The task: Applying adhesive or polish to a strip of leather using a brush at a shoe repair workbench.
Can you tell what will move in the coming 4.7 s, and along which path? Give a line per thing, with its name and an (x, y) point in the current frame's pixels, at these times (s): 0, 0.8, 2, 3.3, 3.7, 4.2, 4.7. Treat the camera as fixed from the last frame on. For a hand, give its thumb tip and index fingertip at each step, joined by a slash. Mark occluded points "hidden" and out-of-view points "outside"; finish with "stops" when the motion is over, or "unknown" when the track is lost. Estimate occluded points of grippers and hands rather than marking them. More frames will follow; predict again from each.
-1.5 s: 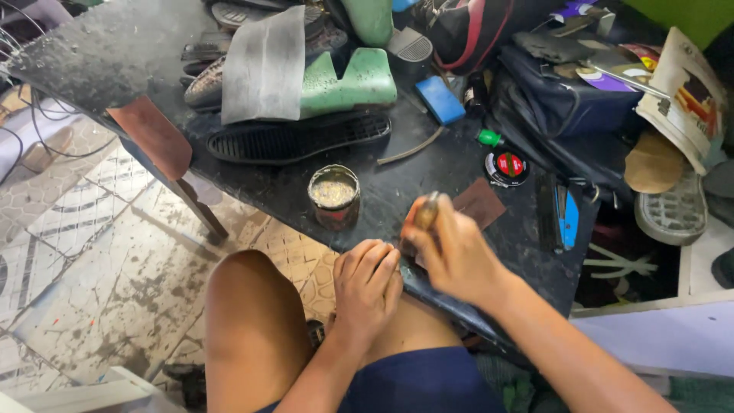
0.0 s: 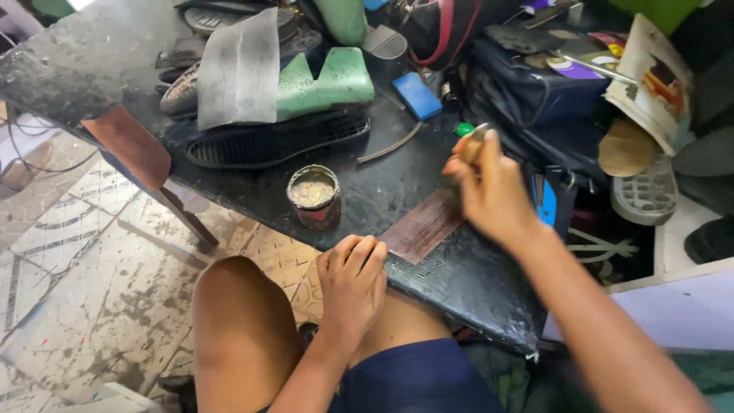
wooden-handled glue brush: (468, 155) (472, 153) (503, 139) (446, 201) (463, 185) (509, 160) (574, 133)
right hand: (450, 165)/(460, 152) (446, 160)/(466, 148) (477, 142)/(503, 127) (441, 201)/(451, 185) (460, 182)/(468, 170) (492, 169)/(499, 158) (568, 126)/(588, 124)

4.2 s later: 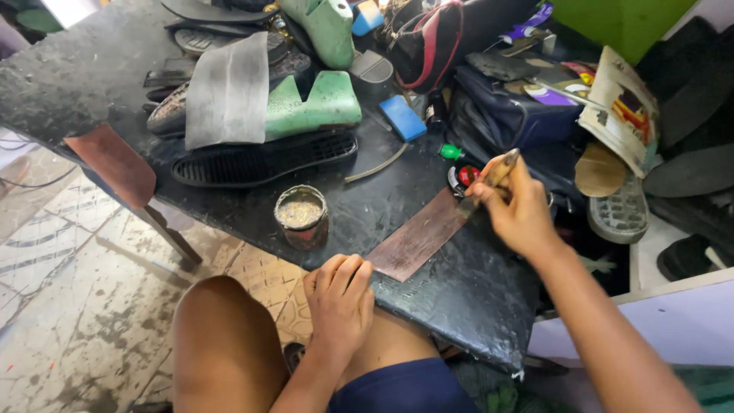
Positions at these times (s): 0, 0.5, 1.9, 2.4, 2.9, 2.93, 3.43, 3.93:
wooden-handled glue brush: (491, 180) (551, 157) (497, 197) (482, 201) (426, 160) (417, 156) (324, 179) (283, 200)
round glue-crusted tin lid: (299, 208) (299, 208) (299, 208) (299, 208) (295, 203) (295, 201) (291, 184) (276, 179)
left hand: (368, 288)/(369, 264) (363, 285)/(363, 265) (300, 276)/(293, 265) (208, 215)/(183, 198) (292, 233)/(288, 217) (291, 231)/(287, 216) (274, 186)/(271, 188) (259, 177)/(260, 182)
right hand: (474, 189)/(482, 178) (545, 150)/(564, 148) (492, 192)/(507, 189) (475, 194)/(490, 191) (425, 152)/(438, 141) (417, 147)/(429, 137) (313, 174)/(338, 152) (278, 221)/(286, 191)

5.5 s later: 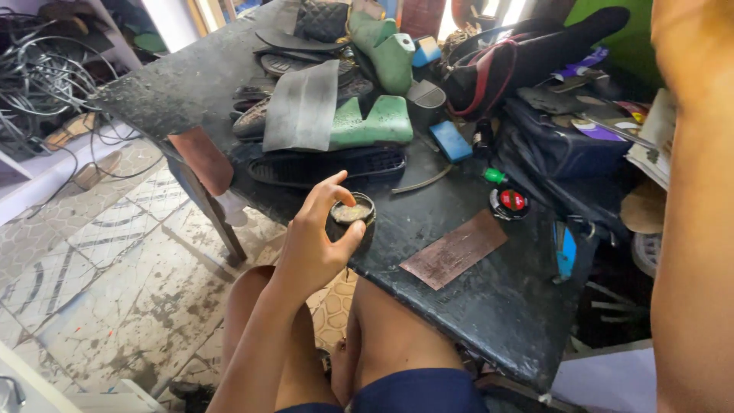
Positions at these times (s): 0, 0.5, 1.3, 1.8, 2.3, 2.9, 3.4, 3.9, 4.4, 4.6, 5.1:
wooden-handled glue brush: hidden (608, 181) (566, 213) (559, 216) (554, 240) (533, 281) (541, 269) (514, 282) (536, 276) (527, 283) (535, 286)
flat brown leather strip: (453, 249) (453, 249) (453, 249) (472, 248) (456, 280) (462, 275) stops
left hand: (357, 218)/(347, 202) (380, 237)/(358, 219) (436, 293)/(443, 280) (437, 291)/(444, 282) (392, 292)/(406, 280) (470, 331)/(474, 323) (468, 330)/(469, 322) stops

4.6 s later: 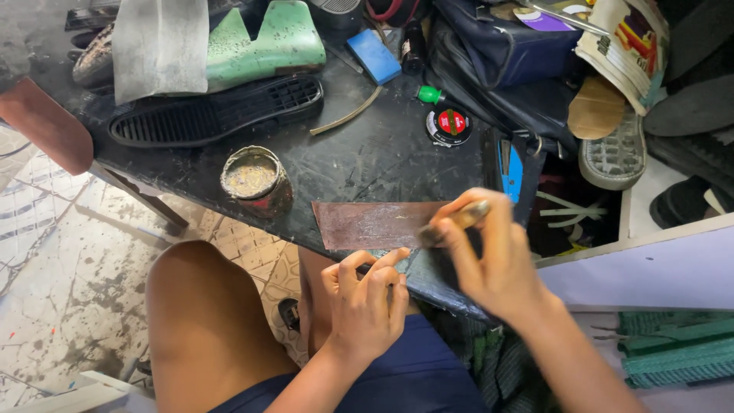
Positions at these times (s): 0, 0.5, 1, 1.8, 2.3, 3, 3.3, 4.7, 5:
wooden-handled glue brush: (454, 223) (465, 224) (474, 217) (488, 222) (465, 234) (474, 227) (489, 216) (482, 180) (458, 197)
right hand: (444, 223)/(459, 203) (462, 220)/(477, 201) (470, 220)/(484, 200) (478, 227)/(497, 209) (464, 232)/(482, 212) (467, 228)/(483, 210) (481, 214)/(513, 190) (469, 181)/(492, 163) (447, 199)/(461, 184)

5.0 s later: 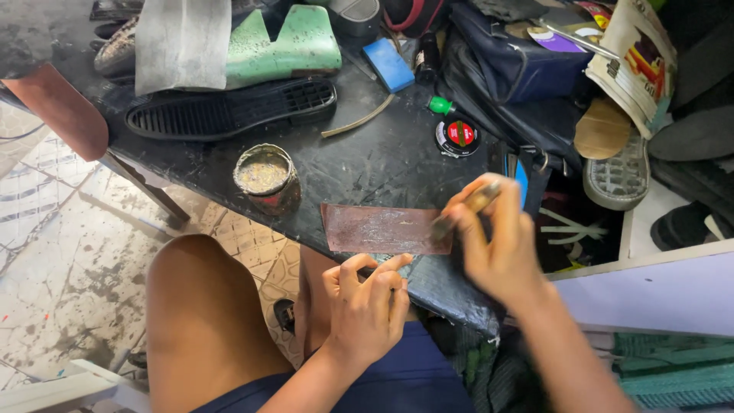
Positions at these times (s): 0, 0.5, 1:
wooden-handled glue brush: (466, 209) (478, 191) (381, 201)
left hand: (405, 282)/(399, 278) (402, 282)/(397, 278) (324, 252)/(309, 246)
right hand: (454, 211)/(469, 196) (465, 191)/(484, 175) (373, 197)/(391, 178)

